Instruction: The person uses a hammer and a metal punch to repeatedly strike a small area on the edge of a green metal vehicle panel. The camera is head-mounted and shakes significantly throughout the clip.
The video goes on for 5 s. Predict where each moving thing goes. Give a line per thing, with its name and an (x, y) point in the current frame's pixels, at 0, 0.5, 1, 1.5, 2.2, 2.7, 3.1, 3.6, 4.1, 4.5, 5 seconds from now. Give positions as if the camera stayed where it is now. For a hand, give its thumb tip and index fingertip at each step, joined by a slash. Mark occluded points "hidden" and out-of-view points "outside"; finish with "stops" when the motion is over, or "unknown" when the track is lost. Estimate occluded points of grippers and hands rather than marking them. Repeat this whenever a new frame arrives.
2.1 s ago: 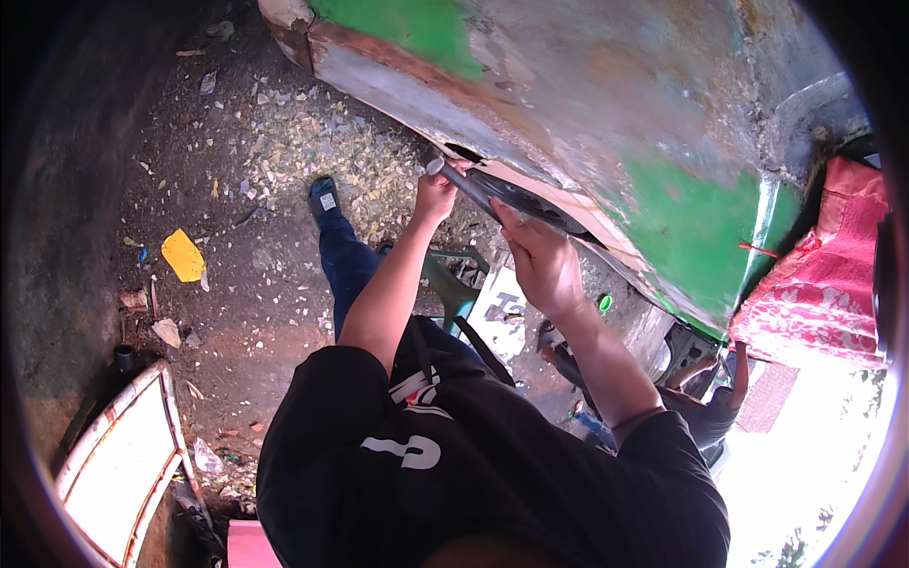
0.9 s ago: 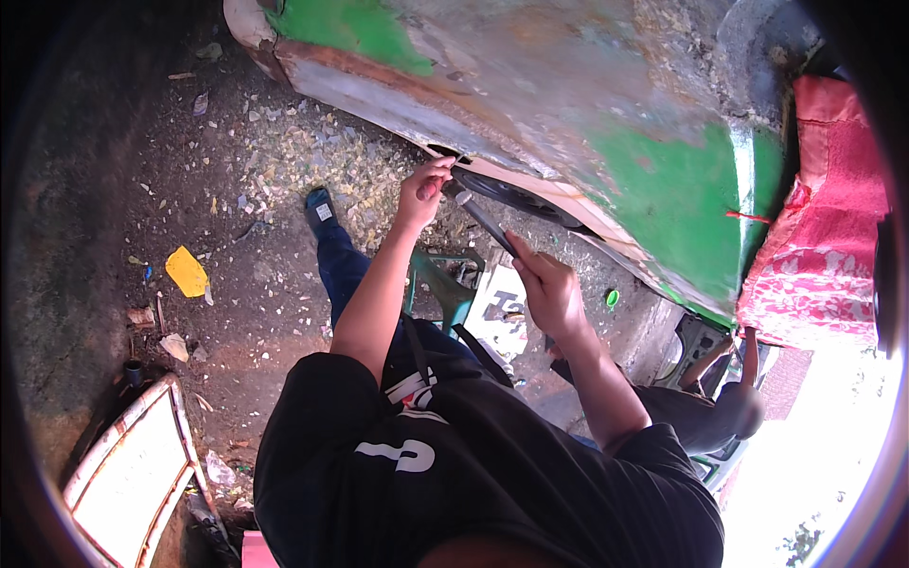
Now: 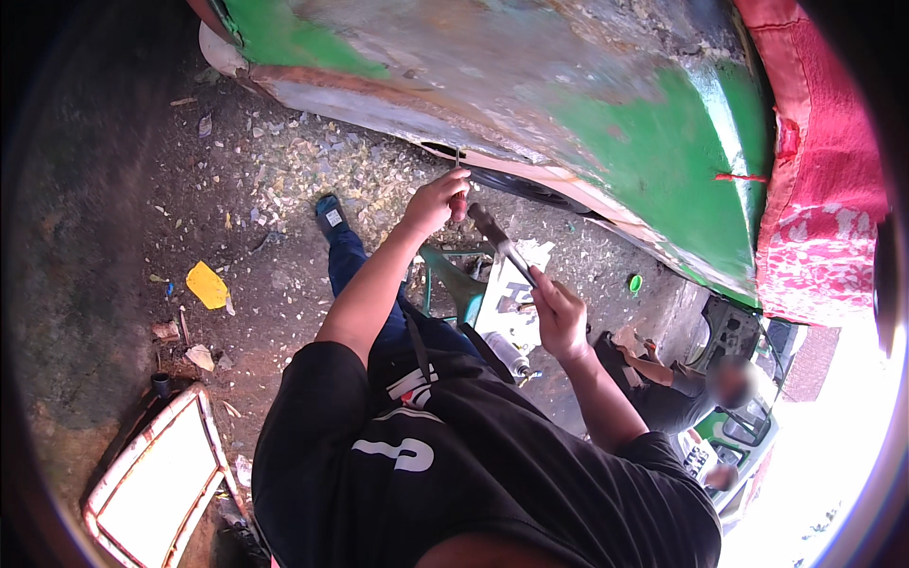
metal hammer with dark handle: (513, 256) (520, 251) (519, 252) (512, 246) (490, 235) (483, 229) (476, 218) (471, 179) (430, 161) (448, 161) (530, 179)
red-handled metal punch: (457, 197) (446, 188) (447, 192) (424, 174) (413, 167) (421, 169) (424, 165) (434, 152) (439, 158) (451, 173) (426, 162)
left hand: (458, 201)/(469, 189) (448, 191)/(452, 184) (451, 192)/(455, 186) (439, 168)/(438, 169) (429, 161)/(420, 160) (439, 164)/(431, 163) (443, 160)/(435, 162) (447, 152)/(442, 156) (453, 149)/(451, 153) (460, 169)/(459, 170) (439, 159)/(431, 162)
right hand: (536, 293)/(532, 268) (537, 290)/(536, 262) (538, 290)/(538, 266) (530, 284)/(533, 258) (514, 273)/(515, 246) (508, 263)/(507, 234) (500, 253)/(500, 226) (500, 216)/(497, 186) (479, 185)/(449, 160) (491, 186)/(473, 156) (550, 222)/(553, 201)

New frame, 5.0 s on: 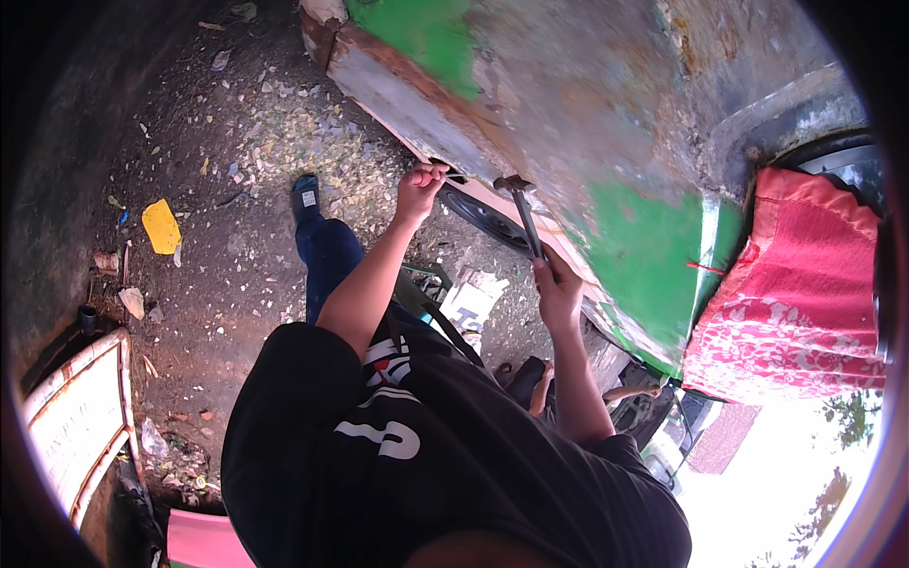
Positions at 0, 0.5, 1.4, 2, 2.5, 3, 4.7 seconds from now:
metal hammer with dark handle: (527, 222) (520, 233) (442, 210) (483, 240) (486, 258) (472, 256) (495, 267)
left hand: (444, 177)/(436, 178) (439, 181)/(431, 181) (447, 180)/(444, 181) (441, 186)/(434, 190) (450, 189)/(445, 188) (451, 192)/(457, 183) (457, 188)/(453, 190)
right hand: (535, 262)/(540, 245) (531, 273)/(536, 255) (475, 248)/(470, 219) (502, 267)/(508, 251) (503, 290)/(509, 281) (491, 287)/(496, 271) (509, 301)/(515, 291)

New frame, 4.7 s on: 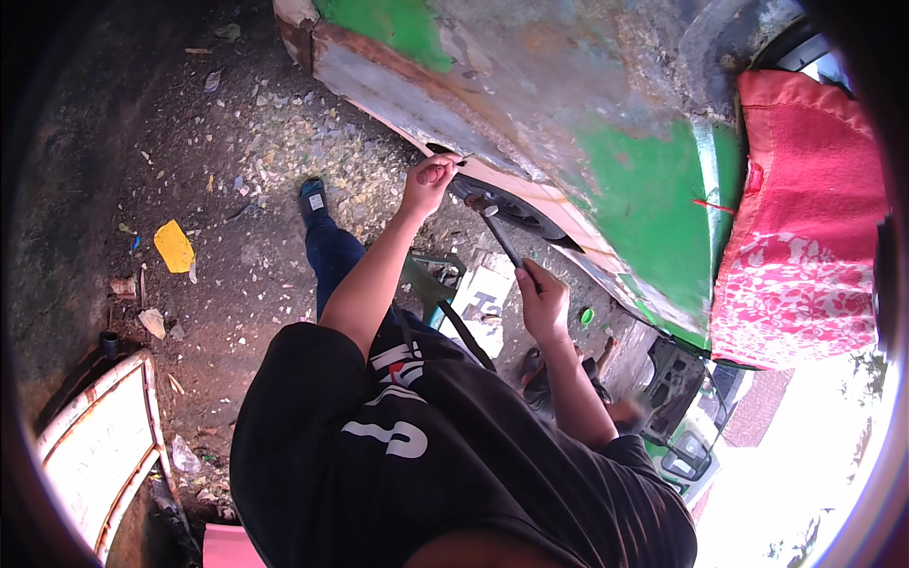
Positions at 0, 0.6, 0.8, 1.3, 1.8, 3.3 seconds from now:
metal hammer with dark handle: (501, 240) (476, 209) (484, 234) (493, 241) (423, 156) (547, 191)
red-handled metal punch: (436, 170) (443, 173) (443, 181) (432, 166) (439, 145) (437, 162)
left hand: (456, 169)/(452, 170) (455, 180)/(461, 174) (452, 187)/(456, 181) (450, 164)/(444, 168) (455, 147)/(446, 152) (456, 161)/(455, 165)
right hand: (519, 272)/(524, 262) (503, 245)/(507, 228) (510, 264)/(513, 250) (514, 271)/(519, 257) (474, 198)/(457, 167) (558, 236)/(563, 210)

